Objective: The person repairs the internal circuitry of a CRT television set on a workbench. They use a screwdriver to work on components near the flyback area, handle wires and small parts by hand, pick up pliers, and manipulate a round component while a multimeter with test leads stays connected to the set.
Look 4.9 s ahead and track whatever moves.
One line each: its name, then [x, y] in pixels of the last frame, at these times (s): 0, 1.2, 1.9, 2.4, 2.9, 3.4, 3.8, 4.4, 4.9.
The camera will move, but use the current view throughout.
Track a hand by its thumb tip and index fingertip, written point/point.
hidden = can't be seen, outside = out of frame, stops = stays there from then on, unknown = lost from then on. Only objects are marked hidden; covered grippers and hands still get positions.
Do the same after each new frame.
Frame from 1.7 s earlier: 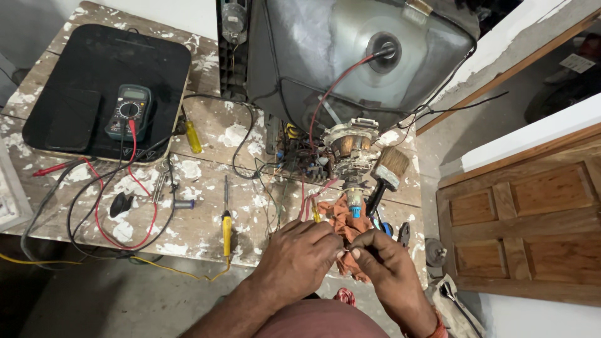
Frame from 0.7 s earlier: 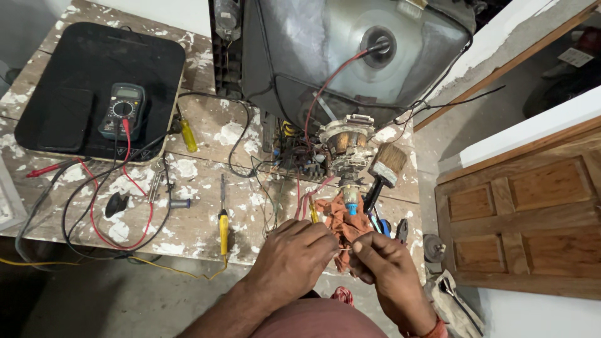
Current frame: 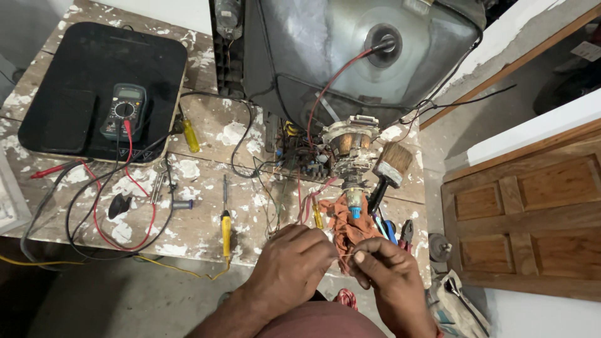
left hand: [327, 261]/[326, 256] [276, 225]/[276, 222] [282, 230]/[280, 226] [277, 233]/[274, 225] [273, 244]/[273, 237] [281, 245]/[280, 237] [283, 243]/[280, 235] stops
right hand: [359, 255]/[355, 256] [291, 235]/[292, 228] [291, 238]/[293, 228] [290, 239]/[291, 233] [291, 244]/[292, 232] [294, 236]/[298, 233] [296, 233]/[300, 238] [297, 233]/[298, 233] [299, 231]/[303, 240]

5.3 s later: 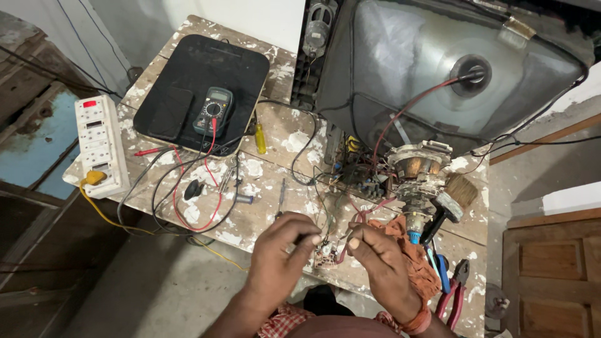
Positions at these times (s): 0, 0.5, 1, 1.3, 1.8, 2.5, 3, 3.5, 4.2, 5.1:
left hand: [317, 239]/[318, 234] [328, 248]/[329, 256] [331, 257]/[329, 261] [331, 256]/[326, 253] [328, 258]/[326, 248] [322, 243]/[323, 247] [323, 255]/[325, 255] [321, 258]/[322, 257] [329, 258]/[323, 255] [256, 259]/[262, 265]
right hand: [351, 241]/[352, 254] [342, 252]/[344, 254] [340, 254]/[342, 250] [344, 248]/[345, 249] [346, 244]/[345, 250] [341, 248]/[344, 248] [337, 253]/[343, 250] [337, 258]/[341, 252] [337, 258]/[343, 252] [364, 241]/[362, 237]

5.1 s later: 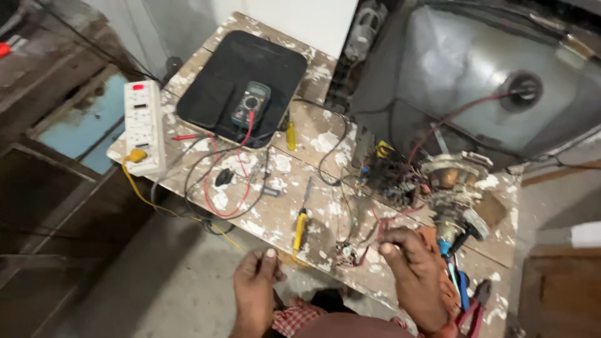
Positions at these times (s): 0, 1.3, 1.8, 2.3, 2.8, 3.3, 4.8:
thin red wire: [377, 218] hidden hidden hidden [352, 215] hidden [340, 229]
left hand: [273, 253]/[278, 259] [274, 228]/[279, 240] unknown

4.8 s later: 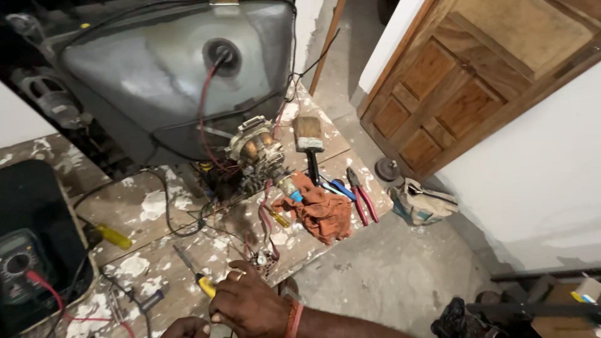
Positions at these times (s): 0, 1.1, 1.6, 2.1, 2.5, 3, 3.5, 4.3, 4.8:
small round dark tin: [338, 185] [338, 185] [338, 185] [338, 185] [338, 185] [338, 185] [317, 204] [273, 244] [242, 242]
thin red wire: [242, 240] [234, 231] [231, 230] [240, 222] [254, 217] [226, 262] [229, 251] [235, 229] [220, 220]
left hand: [211, 316]/[207, 316] [223, 298]/[218, 293] [205, 294]/[199, 289] [231, 285]/[233, 281] [232, 289]/[230, 283] [176, 301]/[178, 296] [222, 281]/[212, 274] [249, 260]/[247, 256] [235, 248]/[232, 244]
right hand: [214, 318]/[218, 312] [237, 281]/[240, 281] [239, 266]/[250, 276] [233, 279]/[240, 278] [227, 288]/[231, 282] [311, 230]/[310, 219] [329, 170]/[330, 178] [289, 253]/[279, 223] [260, 248]/[240, 221]

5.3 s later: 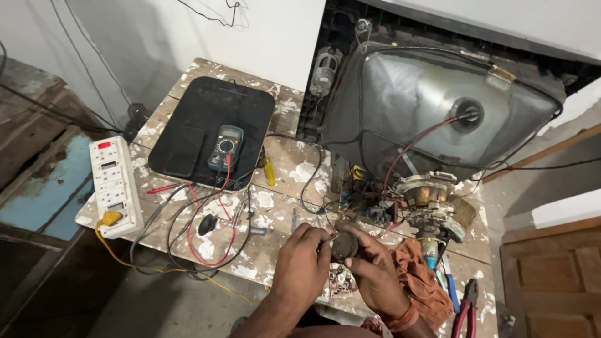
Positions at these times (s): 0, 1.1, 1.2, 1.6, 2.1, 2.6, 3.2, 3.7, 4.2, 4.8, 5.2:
yellow-handled soldering iron: [294, 223] [294, 223] [294, 223] [294, 223] [294, 223] [294, 223] [294, 223] [294, 223] [288, 250] [255, 277] [263, 316]
small solder tube with blue cap: [258, 230] [258, 230] [258, 230] [258, 230] [258, 230] [258, 230] [258, 230] [258, 230] [263, 227] [251, 273] [246, 299]
small round dark tin: [344, 246] [339, 251] [340, 250] [347, 245] [336, 264] [367, 272] [394, 291] [383, 292] stops
thin red wire: [328, 216] [338, 219] [339, 219] [340, 216] [334, 237] [336, 245] [335, 245] hidden hidden hidden hidden
left hand: [326, 245]/[326, 237] [328, 244]/[325, 240] [327, 244]/[325, 240] [326, 249]/[324, 246] [324, 258]/[321, 253] [308, 253]/[310, 250] [289, 262]/[290, 261] [271, 251]/[270, 237] [272, 221]/[270, 220] [281, 260]/[267, 253] [284, 288]/[281, 286]
right hand: [347, 261]/[341, 226] [346, 263]/[342, 233] [347, 262]/[340, 233] [354, 259]/[345, 225] [339, 250]/[335, 249] [367, 279]/[366, 262] [375, 284]/[393, 276] [381, 287]/[397, 277] [290, 263]/[300, 240] [294, 261]/[296, 258] [307, 280]/[309, 280]

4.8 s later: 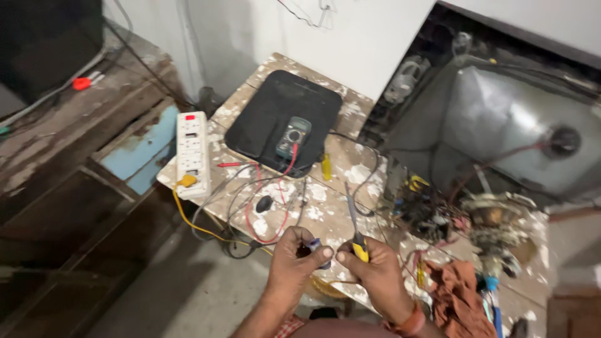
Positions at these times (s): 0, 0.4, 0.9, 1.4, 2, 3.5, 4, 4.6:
yellow-handled soldering iron: [359, 244] [382, 268] [401, 307] [401, 301] [397, 299] [409, 297] [402, 300] [401, 308]
small solder tube with blue cap: [317, 252] [308, 274] [308, 260] [314, 263] [318, 248] [319, 248] [311, 254] [319, 262]
left hand: [329, 252]/[316, 243] [328, 279]/[325, 277] [327, 247]/[326, 241] [334, 249]/[332, 243] [353, 249]/[344, 235] [336, 253]/[330, 240] [335, 242]/[333, 236] [338, 248]/[336, 241]
right hand: [340, 256]/[342, 254] [352, 277]/[354, 277] [396, 312]/[400, 298] [405, 303]/[403, 296] [406, 304]/[404, 298] [419, 307]/[411, 296] [408, 307]/[408, 297] [408, 308]/[406, 300]

